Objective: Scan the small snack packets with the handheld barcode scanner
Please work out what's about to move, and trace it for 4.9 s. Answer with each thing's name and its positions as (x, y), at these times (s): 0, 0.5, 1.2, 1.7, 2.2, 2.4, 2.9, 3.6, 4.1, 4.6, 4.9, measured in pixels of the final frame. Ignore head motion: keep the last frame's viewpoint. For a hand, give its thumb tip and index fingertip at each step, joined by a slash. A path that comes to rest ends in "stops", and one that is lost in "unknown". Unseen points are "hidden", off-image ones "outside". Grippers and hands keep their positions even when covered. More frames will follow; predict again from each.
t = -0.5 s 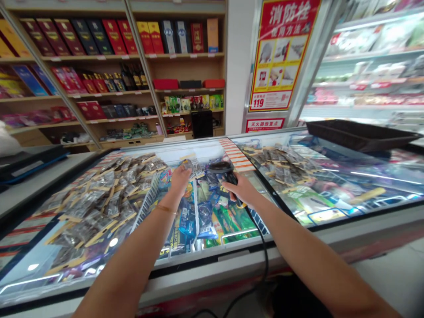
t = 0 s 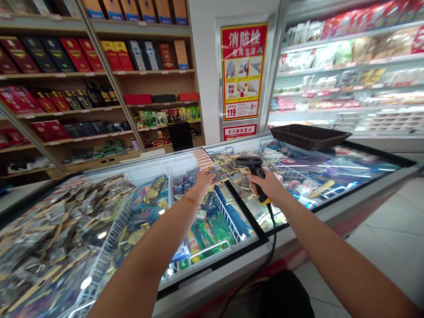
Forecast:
black and yellow barcode scanner: (256, 170) (261, 171) (201, 186) (201, 189) (200, 192) (199, 194) (199, 194) (198, 193) (198, 193) (241, 172) (285, 160)
small clear snack packet with tan edges: hidden hidden hidden (121, 184) (169, 180) (171, 182) (171, 182) (170, 182) (170, 182) (201, 174) (235, 159)
left hand: (217, 172)/(213, 173) (228, 171)/(227, 169) (132, 186)/(121, 182) (125, 186)/(116, 181) (170, 183)/(169, 182) (173, 185)/(168, 187) (174, 187)/(169, 187) (174, 186)/(168, 187) (173, 186)/(169, 187) (203, 174)/(197, 175) (240, 158)/(236, 158)
right hand: (245, 175)/(252, 176) (251, 176)/(257, 175) (191, 192)/(197, 190) (192, 197)/(198, 195) (192, 200)/(199, 198) (190, 204)/(197, 200) (191, 205)/(196, 201) (191, 204)/(195, 201) (191, 203)/(196, 200) (232, 178)/(238, 178) (272, 163)/(278, 164)

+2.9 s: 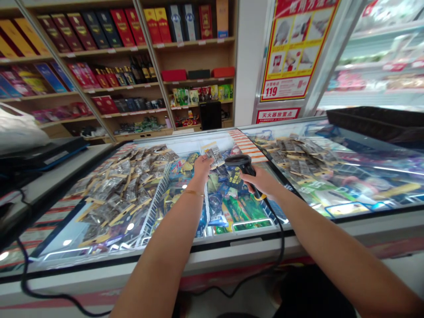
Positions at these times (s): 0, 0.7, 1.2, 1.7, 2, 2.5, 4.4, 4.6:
black and yellow barcode scanner: (246, 168) (246, 166) (246, 166) (300, 150) (370, 140) (327, 144) (247, 165) (245, 167)
small clear snack packet with tan edges: (213, 155) (212, 154) (212, 154) (243, 150) (284, 139) hidden hidden hidden
left hand: (215, 159)/(210, 159) (216, 158)/(210, 159) (215, 158)/(210, 158) (246, 150)/(239, 150) (290, 138)/(286, 137) unknown
right hand: (237, 177)/(242, 174) (238, 175)/(241, 174) (238, 174)/(242, 173) (288, 155)/(294, 156) (346, 144)/(354, 145) (313, 148)/(318, 148) (239, 174)/(245, 173) (238, 178)/(242, 174)

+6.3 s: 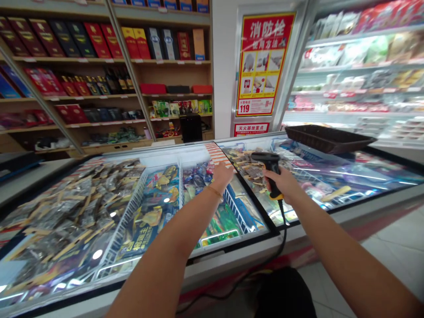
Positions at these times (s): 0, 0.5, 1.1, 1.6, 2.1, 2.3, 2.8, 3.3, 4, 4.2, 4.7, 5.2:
black and yellow barcode scanner: (271, 166) (211, 170) (210, 180) (210, 181) (209, 180) (206, 182) (204, 183) (206, 183) (277, 167) (285, 165) (252, 164) (204, 170)
small clear snack packet with tan edges: hidden hidden (128, 185) (141, 184) (167, 169) (167, 169) (169, 167) (170, 168) (230, 159) (252, 156) hidden hidden
left hand: (232, 167)/(227, 165) (156, 178)/(145, 177) (155, 182)/(142, 181) (166, 180)/(152, 180) (168, 169)/(164, 170) (168, 171)/(164, 171) (172, 172)/(167, 172) (171, 173)/(167, 172) (235, 157)/(229, 153) (251, 155)/(249, 153) (215, 157)/(211, 154) (126, 173)/(124, 170)
right hand: (259, 171)/(265, 170) (201, 175)/(207, 175) (201, 187)/(208, 186) (201, 188)/(208, 186) (201, 189)/(207, 186) (199, 193)/(205, 190) (197, 194)/(203, 190) (199, 193)/(204, 190) (265, 171)/(271, 172) (275, 169)/(280, 170) (241, 169)/(247, 169) (194, 177)/(201, 176)

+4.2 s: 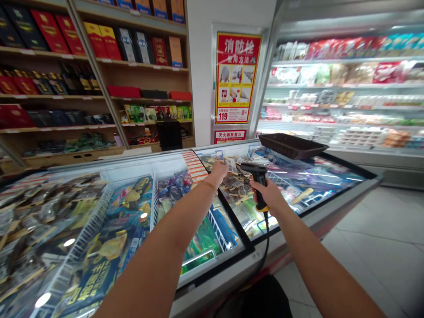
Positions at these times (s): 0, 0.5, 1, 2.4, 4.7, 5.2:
black and yellow barcode scanner: (258, 177) (226, 178) (175, 187) (181, 196) (172, 203) (212, 188)
small clear snack packet with tan edges: hidden hidden hidden (150, 196) hidden (170, 182)
left hand: (228, 165)/(226, 163) (191, 169)/(187, 165) (75, 195)/(73, 191) (161, 197)/(147, 195) unknown
right hand: (248, 181)/(254, 182) (216, 184)/(223, 183) (163, 196)/(173, 193) (170, 204)/(179, 201) (162, 215)/(169, 210) (202, 198)/(210, 195)

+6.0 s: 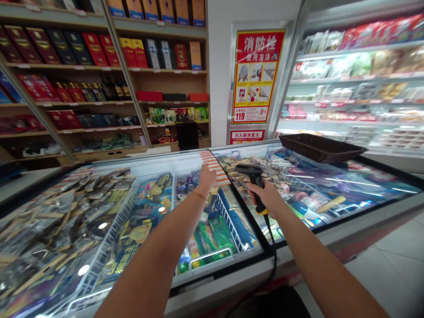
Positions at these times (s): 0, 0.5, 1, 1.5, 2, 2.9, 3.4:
black and yellow barcode scanner: (255, 178) (200, 188) (203, 191) (202, 191) (201, 193) (198, 196) (192, 199)
small clear snack packet with tan edges: hidden hidden (124, 192) (128, 196) (161, 182) (158, 179) (157, 178)
left hand: (216, 171)/(211, 165) (146, 190)/(136, 187) (147, 191)/(138, 189) (157, 186)/(140, 192) (164, 189)/(158, 177) unknown
right hand: (245, 184)/(251, 184) (189, 193)/(197, 192) (193, 199)/(199, 197) (193, 199)/(199, 197) (192, 202)/(199, 199) (188, 205)/(197, 202) (184, 211)/(193, 206)

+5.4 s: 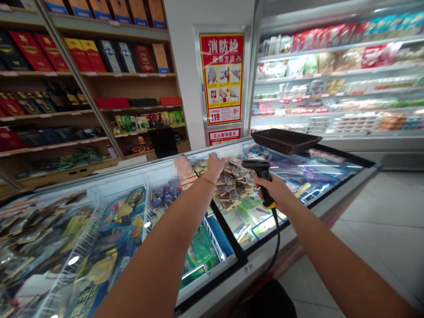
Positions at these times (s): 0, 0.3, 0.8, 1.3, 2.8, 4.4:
black and yellow barcode scanner: (262, 174) (234, 179) (165, 195) (170, 200) (163, 211) (160, 210)
small clear snack packet with tan edges: hidden hidden hidden (66, 205) (121, 206) (128, 190)
left hand: (226, 159)/(218, 155) (190, 172)/(184, 167) (95, 212)/(89, 207) (82, 210)/(81, 209) (127, 203)/(118, 206) (127, 201)/(123, 198)
right hand: (250, 178)/(257, 179) (223, 184)/(229, 184) (153, 204)/(163, 202) (157, 209)/(168, 207) (152, 221)/(161, 216) (147, 225)/(159, 217)

